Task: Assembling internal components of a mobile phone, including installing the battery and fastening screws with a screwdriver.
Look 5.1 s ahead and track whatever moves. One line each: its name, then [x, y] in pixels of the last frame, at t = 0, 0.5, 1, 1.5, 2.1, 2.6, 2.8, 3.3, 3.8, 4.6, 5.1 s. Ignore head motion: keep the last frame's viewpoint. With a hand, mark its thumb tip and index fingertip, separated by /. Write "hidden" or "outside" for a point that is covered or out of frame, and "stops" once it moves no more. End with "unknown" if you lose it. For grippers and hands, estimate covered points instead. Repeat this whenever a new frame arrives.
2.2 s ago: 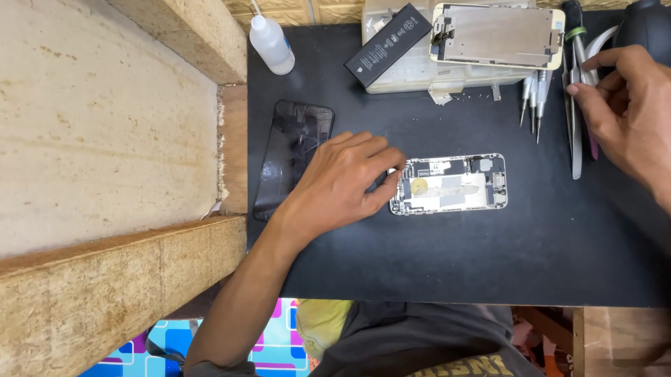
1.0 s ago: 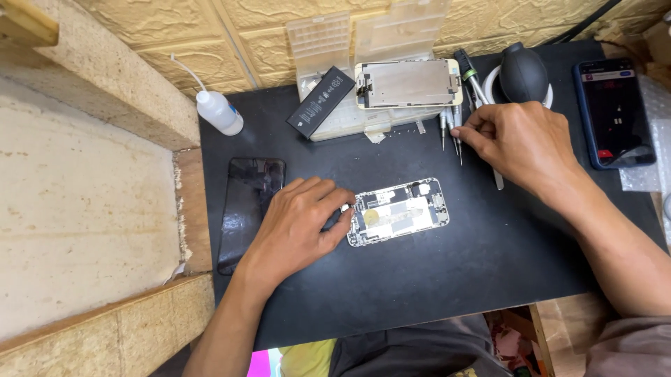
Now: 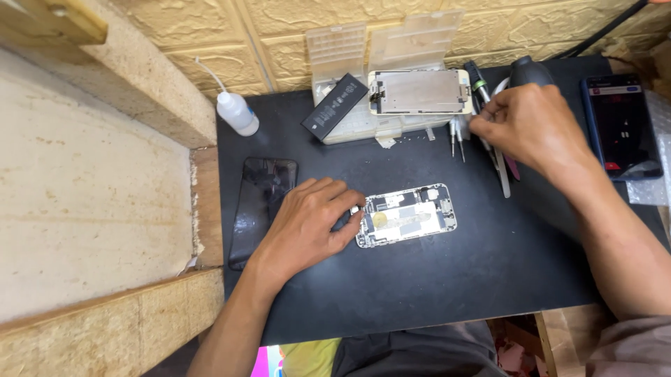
silver precision screwdriver with red cap: [477, 117] [535, 133] [417, 169] [391, 211] [385, 213] [379, 222] [379, 216] [383, 218] [388, 213] [416, 157] [414, 159]
left hand: [358, 210]/[359, 207] [355, 207]/[359, 208] [346, 202]/[346, 202] [354, 203]/[355, 195] [353, 202]/[355, 193] [354, 202]/[355, 192] [353, 203]/[354, 193] [353, 202]/[354, 194] [352, 200]/[354, 195] [368, 196]/[368, 195] [346, 168]/[345, 169]
right hand: [473, 123]/[483, 132] [528, 132]/[521, 150] [402, 185]/[443, 132] [385, 223]/[400, 184] [383, 224]/[393, 189] [373, 232]/[379, 205] [377, 226]/[381, 199] [383, 227]/[389, 199] [379, 227]/[397, 189] [398, 177]/[443, 125] [396, 177]/[441, 127]

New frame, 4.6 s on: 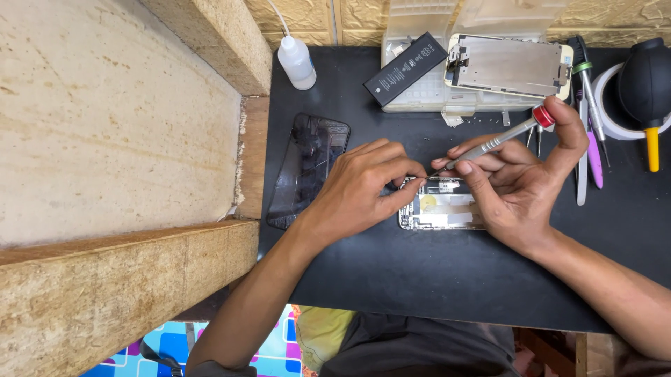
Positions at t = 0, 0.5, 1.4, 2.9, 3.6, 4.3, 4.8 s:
silver precision screwdriver with red cap: [493, 143] [489, 145] [440, 212] [435, 211] [440, 212] [447, 199] [490, 151]
left hand: [424, 178]/[423, 177] [401, 143]/[400, 144] [410, 170]/[408, 165] [398, 153]/[397, 149] [398, 155]/[399, 151] [401, 157]/[402, 152] [424, 186]/[423, 186]
right hand: [463, 163]/[543, 110] [461, 162]/[539, 112] [427, 225]/[456, 187] [433, 221]/[449, 196] [427, 232]/[459, 195] [429, 218]/[481, 163] [458, 170]/[542, 115]

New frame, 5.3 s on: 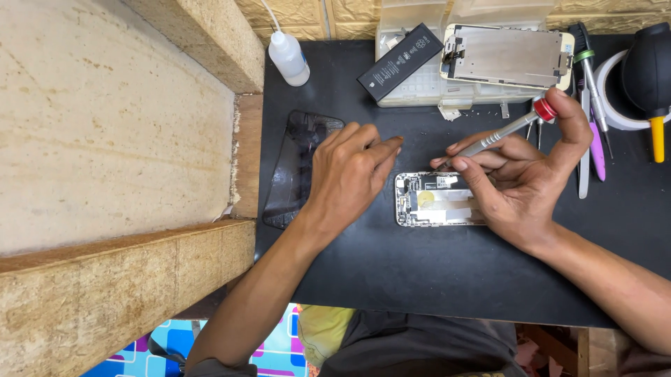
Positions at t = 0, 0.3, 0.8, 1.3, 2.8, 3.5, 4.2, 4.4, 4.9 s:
silver precision screwdriver with red cap: [492, 139] [490, 140] [487, 141] [488, 140] [433, 199] [473, 167] [472, 169] [470, 170] [429, 219]
left hand: [397, 146]/[400, 141] [396, 146]/[404, 138] [395, 149]/[394, 147] [397, 148]/[398, 146] [399, 149]/[402, 149] [387, 136]/[386, 147] [394, 143]/[394, 146] stops
right hand: [459, 158]/[548, 102] [458, 161]/[540, 103] [452, 164]/[539, 104] [453, 163]/[539, 103] [429, 199]/[417, 191] [461, 162]/[447, 156] [456, 165]/[447, 160] [453, 167]/[445, 161] [427, 213]/[408, 211]

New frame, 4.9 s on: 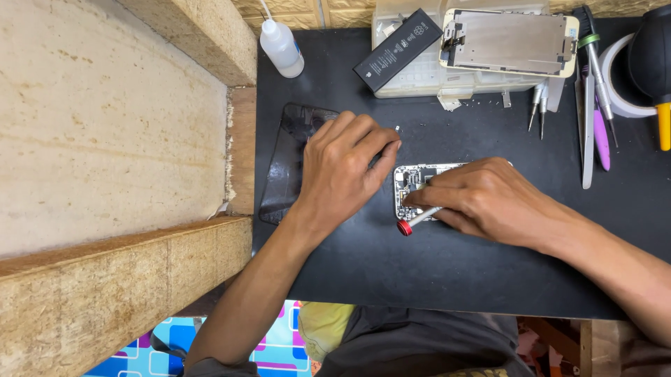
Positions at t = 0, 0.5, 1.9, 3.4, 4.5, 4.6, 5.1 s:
silver precision screwdriver with red cap: [431, 213] [421, 210] [407, 210] [435, 186] [415, 209] [416, 203] [422, 206]
left hand: [393, 137]/[392, 142] [396, 137]/[394, 145] [394, 143]/[391, 146] [401, 147]/[394, 152] stops
right hand: [429, 206]/[409, 204] [441, 196]/[417, 207] [437, 193]/[407, 199] [431, 199]/[432, 181] [406, 223]/[427, 196] [413, 218]/[430, 192] [418, 219]/[440, 187]

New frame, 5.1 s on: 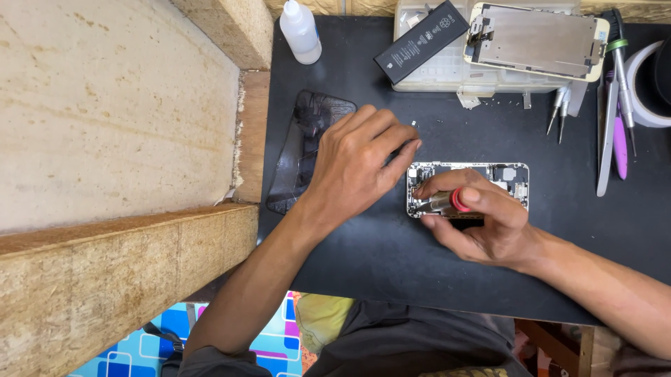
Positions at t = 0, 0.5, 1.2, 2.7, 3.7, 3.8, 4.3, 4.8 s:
silver precision screwdriver with red cap: [438, 204] [441, 203] [450, 187] [451, 188] [433, 197] stops
left hand: [417, 143]/[416, 139] [399, 123]/[401, 120] [408, 130]/[409, 126] [415, 138]/[421, 144] stops
right hand: [431, 218]/[461, 187] [437, 216]/[469, 186] [431, 204]/[486, 150] [430, 208]/[484, 168] [422, 212]/[449, 180] [428, 207]/[450, 182] [421, 209]/[448, 183] [416, 214]/[448, 179]

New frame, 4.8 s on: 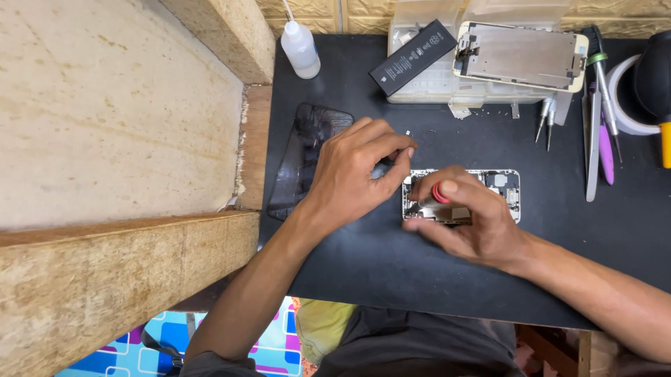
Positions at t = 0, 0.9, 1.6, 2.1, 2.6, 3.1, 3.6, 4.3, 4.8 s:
silver precision screwdriver with red cap: [429, 199] [429, 200] [439, 188] [450, 182] [443, 185] [431, 192] [437, 194] [427, 207] [434, 197]
right hand: [411, 219]/[439, 184] [419, 222]/[450, 181] [422, 204]/[468, 153] [432, 197]/[483, 164] [426, 203]/[474, 171] [425, 211]/[460, 175] [424, 212]/[467, 175] [413, 228]/[450, 197] [419, 214]/[465, 179]

